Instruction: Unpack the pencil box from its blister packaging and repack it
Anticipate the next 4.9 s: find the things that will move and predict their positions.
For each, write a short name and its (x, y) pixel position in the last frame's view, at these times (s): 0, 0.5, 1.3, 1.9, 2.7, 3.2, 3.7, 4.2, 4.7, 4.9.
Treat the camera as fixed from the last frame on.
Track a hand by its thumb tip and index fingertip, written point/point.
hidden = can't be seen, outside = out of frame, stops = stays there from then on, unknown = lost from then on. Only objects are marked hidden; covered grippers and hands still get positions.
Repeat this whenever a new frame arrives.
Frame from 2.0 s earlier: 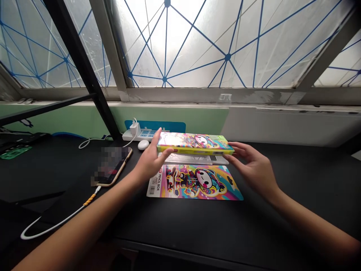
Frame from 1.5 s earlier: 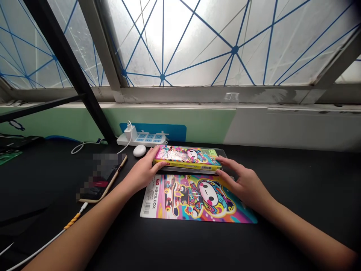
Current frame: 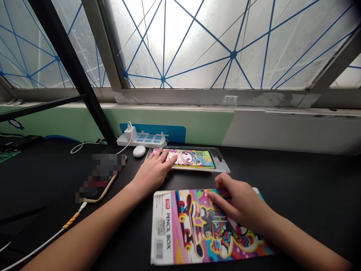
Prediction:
colorful cartoon pencil box: (184, 159) (181, 163) (185, 172) (179, 171) (191, 182) (184, 180) hidden hidden hidden hidden
printed cardboard backing card: (213, 226) (251, 182) (265, 191) (252, 191) (258, 199) (242, 194) (199, 183) (195, 181) (197, 182) (196, 178)
clear plastic blister tray: (188, 160) (184, 165) (190, 176) (183, 174) (189, 184) (178, 182) hidden hidden hidden hidden
left hand: (169, 166)/(177, 157) (180, 172)/(180, 156) (176, 170)/(181, 168) (183, 189)/(184, 167) (147, 145)/(163, 147) (147, 147)/(161, 147) (143, 145)/(157, 147) (160, 162)/(159, 149) (161, 156)/(156, 149) (159, 149)/(157, 152)
right hand: (210, 188)/(219, 189) (238, 163)/(239, 167) (241, 168)/(249, 178) (233, 165)/(242, 177) (236, 184)/(236, 178) (208, 179)/(208, 161) (165, 173)/(170, 158) (197, 171)/(200, 166) (208, 170)/(216, 172) (212, 167)/(222, 165)

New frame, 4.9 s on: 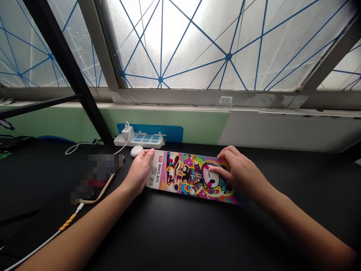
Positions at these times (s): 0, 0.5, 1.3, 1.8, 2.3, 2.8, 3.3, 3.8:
colorful cartoon pencil box: hidden (183, 164) (187, 177) (191, 174) (187, 177) hidden hidden hidden
printed cardboard backing card: (193, 176) (184, 173) (186, 196) (192, 156) (195, 165) (189, 166) (206, 167) (205, 167)
clear plastic blister tray: hidden (183, 167) (187, 182) (192, 172) hidden hidden hidden hidden
left hand: (157, 149)/(155, 151) (146, 142)/(151, 152) (164, 193)/(181, 170) (172, 182)/(180, 156) (168, 171)/(169, 170) (152, 158)/(151, 153) (168, 162)/(165, 152) (169, 161)/(166, 152)
right hand: (209, 165)/(218, 164) (213, 174)/(217, 178) (201, 197)/(195, 165) (209, 182)/(210, 155) (205, 177)/(199, 172) (198, 188)/(193, 170) (196, 192)/(189, 169) (175, 191)/(168, 172)

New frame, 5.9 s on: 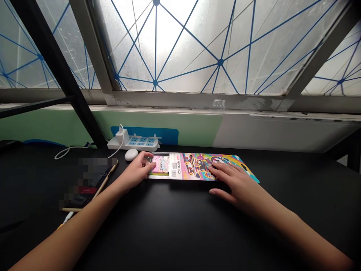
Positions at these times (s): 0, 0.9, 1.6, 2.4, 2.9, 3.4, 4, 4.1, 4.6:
colorful cartoon pencil box: (162, 165) (175, 167) (178, 166) (176, 166) (178, 158) (181, 159) stops
printed cardboard backing card: (212, 167) (231, 171) (240, 170) (250, 175) (234, 198) (191, 190) stops
clear plastic blister tray: (160, 169) (175, 170) (179, 169) (177, 169) (181, 160) (184, 160) stops
left hand: (158, 162)/(154, 158) (157, 164)/(158, 166) (164, 170)/(165, 158) (176, 178)/(178, 161) (178, 166)/(178, 155) (179, 164)/(180, 158) (177, 164)/(177, 154) (177, 164)/(177, 155) (177, 166)/(177, 159)
right hand: (211, 188)/(206, 169) (198, 178)/(185, 165) (211, 177)/(197, 165) (224, 175)/(203, 165) (204, 209)/(186, 200) (158, 202)/(150, 192) (159, 218)/(153, 195) (159, 219)/(154, 196) (158, 214)/(155, 196)

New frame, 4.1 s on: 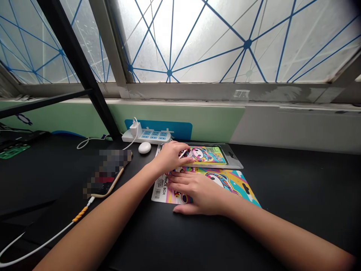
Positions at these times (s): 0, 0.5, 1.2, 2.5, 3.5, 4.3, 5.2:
colorful cartoon pencil box: (196, 155) (196, 155) (198, 157) (199, 156) (206, 195) (213, 205) (210, 197)
left hand: (192, 160)/(192, 150) (192, 162)/(192, 155) (193, 164)/(195, 154) (189, 156)/(182, 146) (171, 214)/(170, 172) (171, 215)/(166, 175) (179, 200)/(174, 175)
right hand: (174, 213)/(168, 190) (174, 208)/(169, 190) (207, 155)/(207, 153) (213, 161)/(216, 151) (237, 220)/(231, 193) (256, 184)/(248, 190) (241, 194)/(239, 182)

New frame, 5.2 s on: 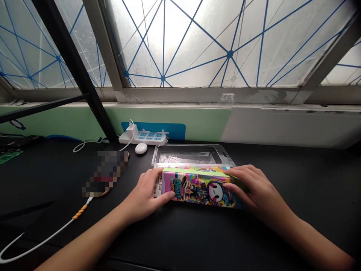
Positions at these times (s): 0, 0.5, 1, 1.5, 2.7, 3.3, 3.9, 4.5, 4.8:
colorful cartoon pencil box: (200, 188) (199, 186) (197, 184) (201, 183) (205, 190) (203, 185) (191, 145) (189, 154) (188, 153)
left hand: (173, 192)/(168, 172) (175, 200)/(173, 172) (170, 197)/(168, 168) (167, 186)/(172, 168) (158, 175)/(166, 168) (167, 199)/(165, 165) (172, 150)/(168, 131) (174, 166)/(175, 149) (164, 159)/(171, 149)
right hand: (227, 184)/(225, 174) (206, 186)/(201, 174) (193, 174)/(191, 173) (196, 171)/(192, 167) (260, 224)/(231, 168) (243, 206)/(225, 166) (217, 157)/(213, 136) (207, 167)/(201, 161) (190, 225)/(175, 186)

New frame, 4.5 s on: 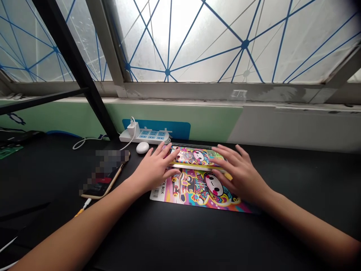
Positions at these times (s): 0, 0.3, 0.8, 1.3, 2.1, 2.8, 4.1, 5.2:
colorful cartoon pencil box: (195, 157) (194, 156) (194, 156) (191, 157) (193, 161) (192, 168) (197, 170) (202, 180)
printed cardboard backing card: (202, 189) (204, 188) (206, 199) (221, 228) (233, 214) (267, 195) (274, 185) (272, 196)
clear plastic blister tray: (196, 160) (196, 160) (196, 160) (196, 158) (198, 162) (197, 171) (206, 174) (206, 181)
left hand: (178, 169)/(179, 150) (167, 161)/(175, 150) (177, 166)/(181, 148) (176, 163)/(182, 152) (175, 167)/(182, 157) (183, 178)/(186, 160) (182, 176)/(183, 169) (163, 148)/(176, 146)
right hand: (215, 172)/(208, 165) (197, 240)/(180, 192) (194, 198)/(193, 180) (196, 198)/(206, 202) (221, 175)/(239, 187) (234, 174)/(243, 181) (243, 162)/(247, 167) (241, 181)/(237, 173)

